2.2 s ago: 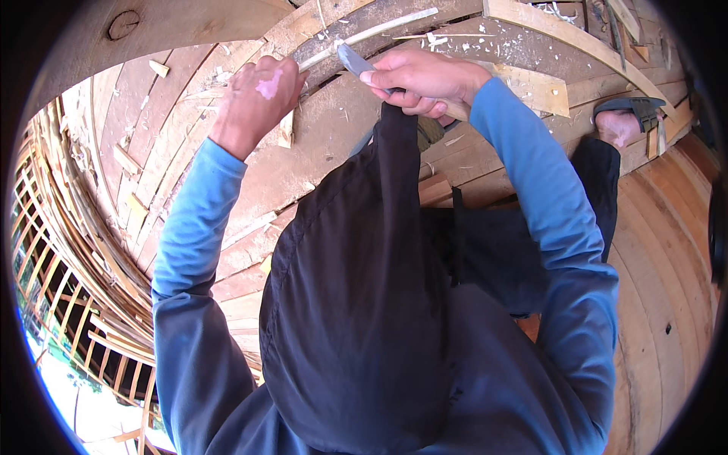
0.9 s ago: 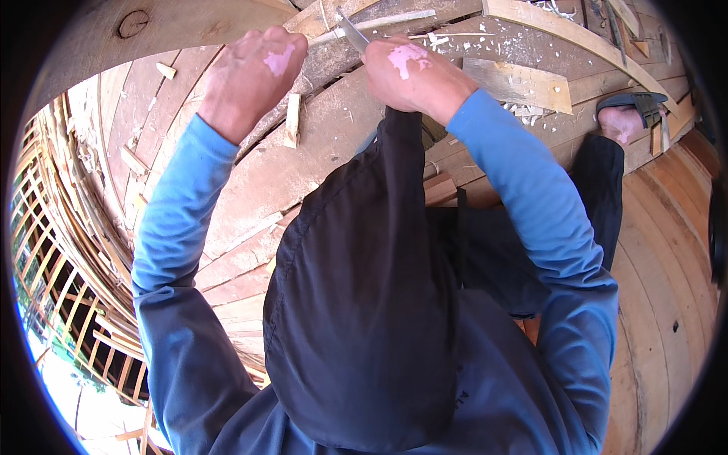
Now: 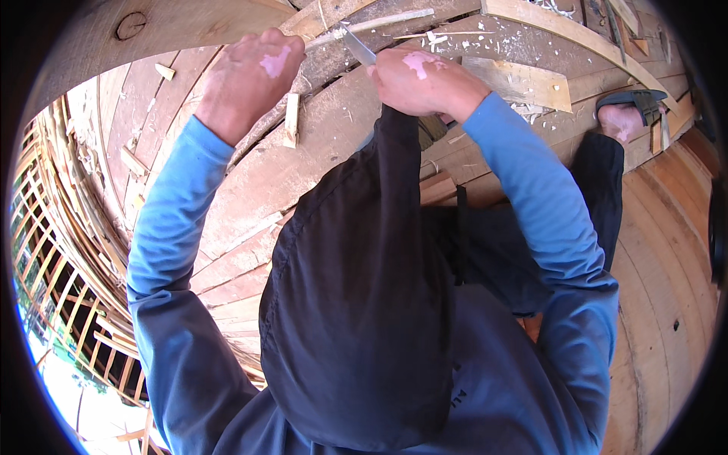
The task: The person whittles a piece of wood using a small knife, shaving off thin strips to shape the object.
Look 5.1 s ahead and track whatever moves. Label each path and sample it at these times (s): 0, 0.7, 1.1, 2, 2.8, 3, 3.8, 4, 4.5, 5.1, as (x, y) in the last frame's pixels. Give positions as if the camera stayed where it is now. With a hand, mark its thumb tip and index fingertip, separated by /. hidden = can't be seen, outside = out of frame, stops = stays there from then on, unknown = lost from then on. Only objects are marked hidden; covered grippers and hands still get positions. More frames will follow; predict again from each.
pointed carved wooden piece: (334, 36) (331, 34) (330, 33) (330, 48) (337, 57) (347, 51) outside outside (572, 23) (540, 1)
small curved knife with wooden handle: (375, 64) (371, 74) (374, 62) (375, 83) (385, 85) (457, 83) (537, 92) (554, 115) stops
left hand: (304, 54)/(282, 53) (302, 53)/(281, 47) (304, 51)/(284, 45) (303, 67)/(288, 68) (304, 86)/(285, 64) (312, 89)/(279, 67) (415, 67)/(406, 60) (445, 39)/(446, 27) (522, 93)/(529, 88) (502, 64)/(484, 57)
right hand: (373, 74)/(401, 84) (363, 72)/(387, 90) (375, 72)/(402, 83) (364, 79)/(391, 96) (380, 89)/(390, 88) (442, 78)/(445, 81) (530, 74)/(544, 72) (473, 24)/(454, 4) (525, 15)/outside (554, 38)/(515, 12)

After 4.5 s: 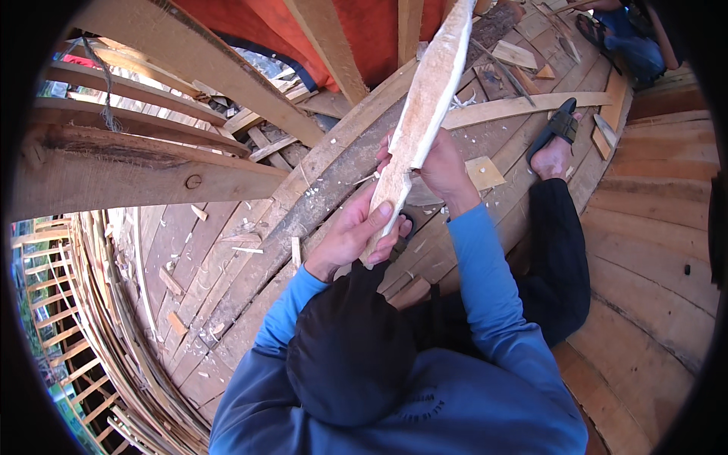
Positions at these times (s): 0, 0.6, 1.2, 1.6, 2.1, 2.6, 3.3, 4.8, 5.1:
pointed carved wooden piece: (416, 131) (397, 130) (387, 132) (379, 138) (397, 138) (384, 141) (385, 141) (359, 168) (358, 174)
small curved knife with wooden handle: (458, 195) (458, 195) (458, 195) (458, 195) (458, 195) (458, 195) hidden (417, 196) (422, 187)
left hand: (387, 199)/(404, 192) (387, 185)/(381, 185) (381, 159)/(383, 158) (374, 164)/(366, 162) (362, 148)/(355, 141) (371, 149)/(374, 154) (378, 191)/(389, 204) (353, 208)/(370, 206) (352, 211)/(371, 214)
right hand: (393, 145)/(383, 135) (411, 149)/(389, 146) (391, 174)/(397, 165) (384, 177)/(391, 167) (400, 168)/(404, 158) (389, 174)/(392, 164) (419, 158)/(412, 157) (417, 203)/(425, 199) (425, 195)/(433, 190)

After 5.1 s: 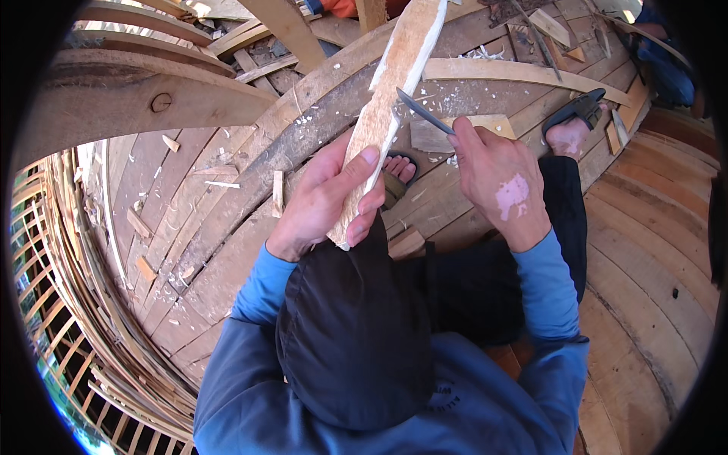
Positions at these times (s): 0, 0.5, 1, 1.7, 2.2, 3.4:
pointed carved wooden piece: (387, 100) (395, 110) (398, 113) (405, 125) (411, 130) (415, 127)
small curved knife with wooden handle: (447, 131) (443, 141) (454, 135) (447, 154) (457, 155) (459, 159)
left hand: (374, 146)/(394, 153) (378, 153)/(402, 178) (385, 152)/(406, 177) (388, 162)/(404, 176) (396, 164)/(413, 179) (392, 163)/(403, 178)
right hand: (457, 142)/(467, 138) (449, 151)/(460, 143) (460, 143)/(472, 137) (446, 169)/(448, 158) (461, 168)/(472, 159) (461, 170)/(477, 163)

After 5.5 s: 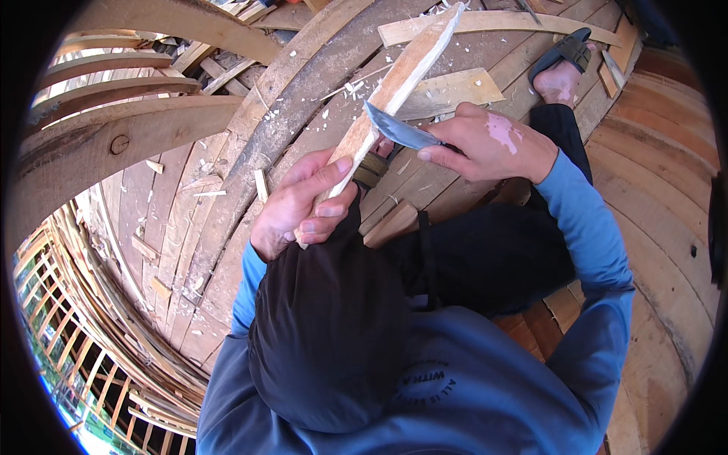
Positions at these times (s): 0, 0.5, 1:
pointed carved wooden piece: (378, 111) (365, 113) (354, 114)
small curved knife with wooden handle: (429, 141) (431, 137) (419, 128)
left hand: (346, 153)/(358, 169) (342, 150)/(369, 156) (345, 145)/(352, 166)
right hand: (428, 154)/(438, 146) (437, 150)/(446, 134) (425, 138)/(446, 138)

